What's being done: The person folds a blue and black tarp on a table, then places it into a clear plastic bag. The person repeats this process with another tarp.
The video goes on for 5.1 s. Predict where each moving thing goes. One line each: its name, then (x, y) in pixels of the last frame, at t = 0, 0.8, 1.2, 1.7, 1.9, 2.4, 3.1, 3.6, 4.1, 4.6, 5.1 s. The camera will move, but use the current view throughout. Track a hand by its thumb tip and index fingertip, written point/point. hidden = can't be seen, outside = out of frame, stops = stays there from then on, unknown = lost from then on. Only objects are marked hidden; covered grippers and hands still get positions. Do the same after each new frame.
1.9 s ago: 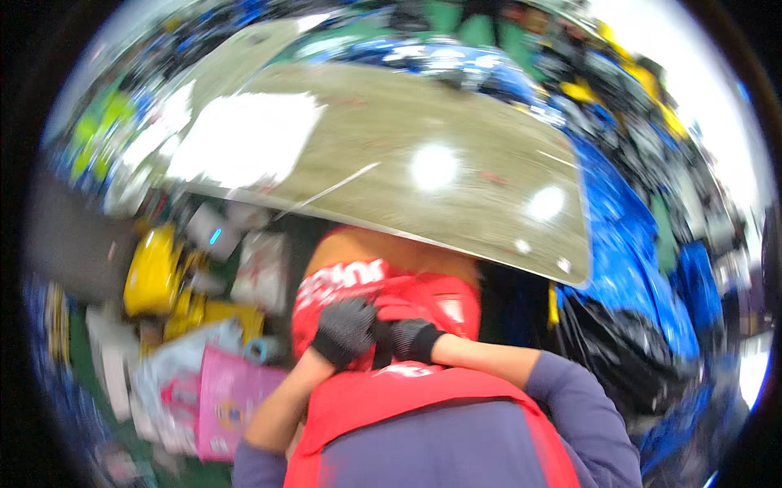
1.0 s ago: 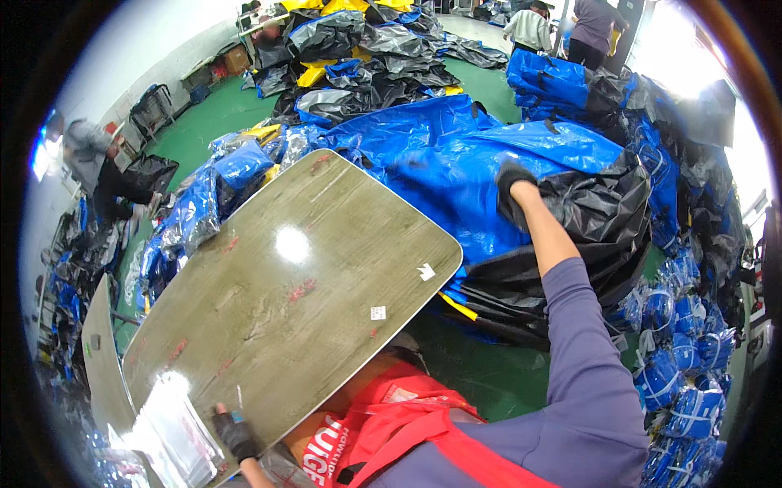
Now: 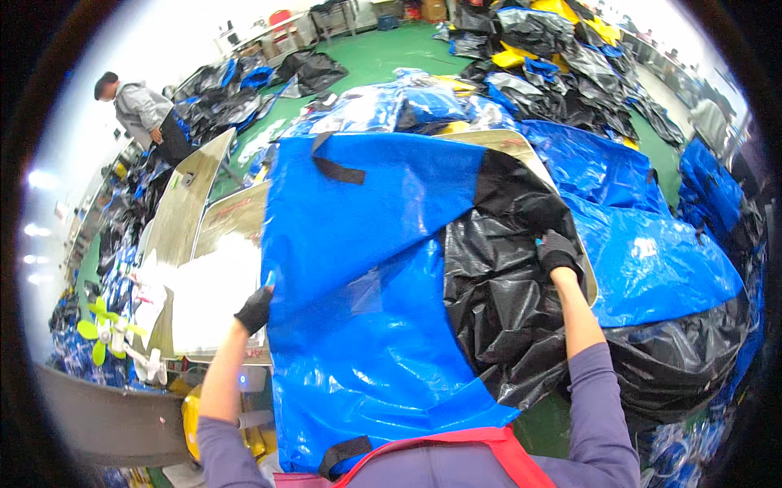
blue and black tarp: (403, 287) (422, 283) (406, 284) (368, 289) (375, 287) (392, 310) (386, 339) (391, 311) (376, 301) (369, 271) (412, 281)
left hand: (276, 292)/(278, 288) (287, 279)/(285, 290) (297, 278)/(298, 277) (256, 255)/(237, 245) (432, 329)/(415, 289) (357, 386)/(340, 362) (274, 424)/(273, 421) (390, 412)/(399, 398) (491, 390)/(496, 377) (435, 349)/(446, 326) (453, 274)/(456, 245)
right hand: (529, 238)/(544, 238) (506, 212)/(519, 207) (504, 213)/(511, 207) (512, 233)/(518, 240) (457, 180)/(473, 136) (441, 182)/(458, 167) (510, 311)/(515, 293) (528, 332)/(526, 329) (407, 212)/(415, 201) (383, 262)/(381, 236) (522, 212)/(509, 231)

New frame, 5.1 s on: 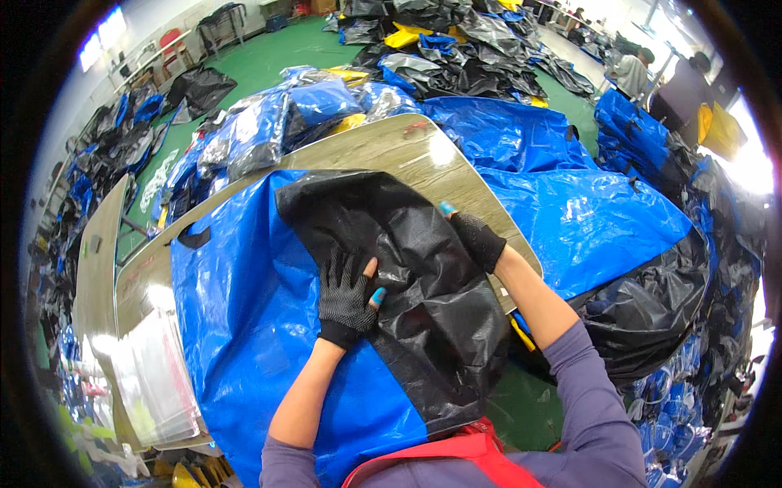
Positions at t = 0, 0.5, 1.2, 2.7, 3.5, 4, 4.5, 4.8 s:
blue and black tarp: (336, 323) (343, 312) (337, 311) (373, 316) (334, 305) (346, 302) (343, 292) (349, 290)
left hand: (379, 294)/(374, 261) (387, 303)/(373, 263) (192, 319)/(196, 320) (248, 263)/(233, 233) (274, 433)/(250, 408) (381, 356)/(388, 335) (175, 230)/(171, 234) (288, 261)/(266, 226)
right hand: (442, 206)/(430, 228) (437, 217)/(442, 219) (453, 279)/(432, 220) (450, 283)/(439, 235) (421, 247)/(414, 203) (381, 233)/(375, 221) (396, 215)/(379, 198) (384, 188)/(384, 176)

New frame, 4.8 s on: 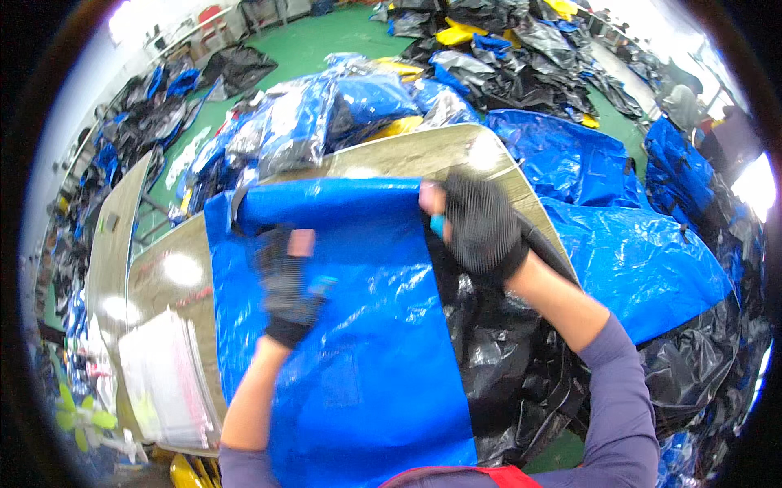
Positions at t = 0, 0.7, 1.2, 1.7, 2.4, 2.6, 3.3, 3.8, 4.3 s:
blue and black tarp: (391, 329) (393, 391) (402, 394) (398, 361) (420, 343) (431, 342) (397, 348) (376, 333) (398, 339)
left hand: (321, 282)/(300, 242) (210, 353)/(198, 321) (285, 374)/(263, 343) (397, 324)/(395, 281) (482, 333)/(501, 308) (490, 339)/(501, 310) (399, 412)/(412, 386) (238, 424)/(227, 414) (333, 395)/(313, 359)
right hand: (445, 219)/(447, 204) (468, 379)/(443, 360) (497, 312)/(501, 259) (490, 317)/(474, 276) (573, 323)/(585, 311) (544, 369)/(538, 365) (505, 291)/(501, 281) (513, 281)/(520, 277) (505, 288)/(515, 283)

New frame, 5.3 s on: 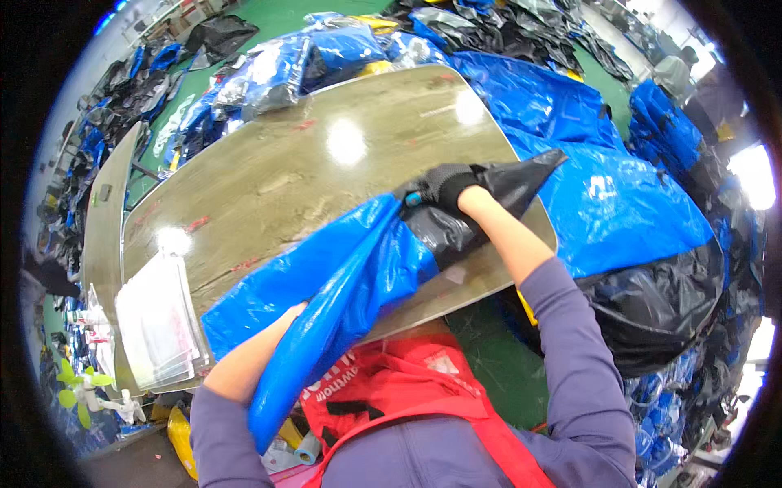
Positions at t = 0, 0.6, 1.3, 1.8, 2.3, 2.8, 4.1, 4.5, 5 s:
blue and black tarp: (367, 268) (356, 273) (353, 274) (367, 264) (331, 287) (325, 292) (324, 294) (314, 291) (363, 261)
left hand: (369, 305)/(377, 286) (219, 361)/(214, 352) (378, 277)/(357, 229) (449, 255)/(432, 210) (447, 294)/(448, 258) (361, 308)/(357, 267) (233, 320)/(199, 307) (219, 355)/(219, 338) (398, 220)/(371, 206)
right hand: (414, 198)/(429, 187) (412, 202)/(440, 193) (410, 201)/(426, 192) (499, 204)/(509, 183) (409, 283)/(424, 221) (375, 269)/(391, 217) (321, 300)/(318, 257) (309, 312)/(295, 286) (342, 326)/(329, 303)

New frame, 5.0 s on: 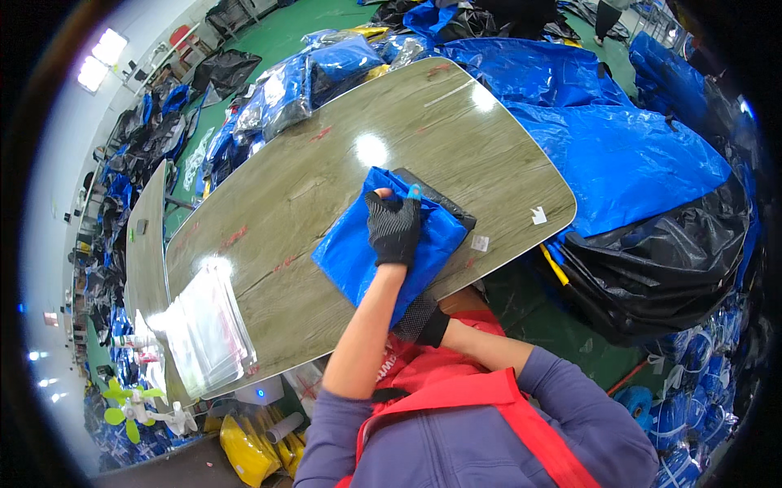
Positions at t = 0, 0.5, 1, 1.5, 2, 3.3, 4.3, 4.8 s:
blue and black tarp: (391, 244) (390, 245) (433, 261) (406, 247) (419, 236) (356, 347) (366, 351) (366, 354)
clear plastic bag: hidden hidden hidden (209, 332) (299, 287) (295, 287) (324, 269) (333, 279)
clear plastic bag: hidden hidden hidden hidden (284, 272) (305, 243) stops
left hand: (415, 199)/(390, 192) (403, 220)/(393, 189) (366, 259)/(383, 236) (222, 313)/(217, 311) (316, 296)/(310, 295) (321, 332)/(319, 332) (307, 336)/(311, 322) (324, 349)/(318, 335)
right hand: (379, 310)/(366, 290) (396, 251)/(396, 199) (459, 239)/(457, 225) (440, 239)/(441, 217) (460, 226)/(457, 213) (357, 254)/(363, 260) (404, 300)/(404, 297) (396, 328)/(404, 314)

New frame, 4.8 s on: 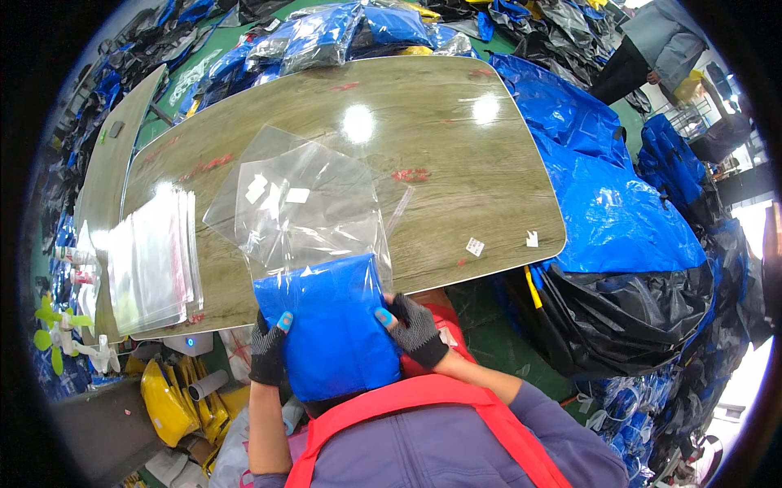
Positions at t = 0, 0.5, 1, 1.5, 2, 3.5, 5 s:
blue and black tarp: (330, 327) (344, 302) (387, 310) (413, 297) (396, 281) (360, 322) (386, 256)
clear plastic bag: (315, 238) (342, 235) (387, 242) (401, 220) (380, 214) (340, 275) (393, 297)
left hand: (285, 312)/(279, 295) (325, 283)/(317, 254) (348, 268)/(340, 233) (370, 261)/(364, 227) (373, 260)/(367, 229) (330, 357)/(318, 324) (279, 273)/(257, 218)
right hand: (371, 307)/(380, 294) (388, 307)/(401, 261) (422, 338)/(415, 293) (428, 330)/(413, 293) (429, 327)/(417, 298) (406, 331)/(394, 286) (432, 197)/(451, 157)

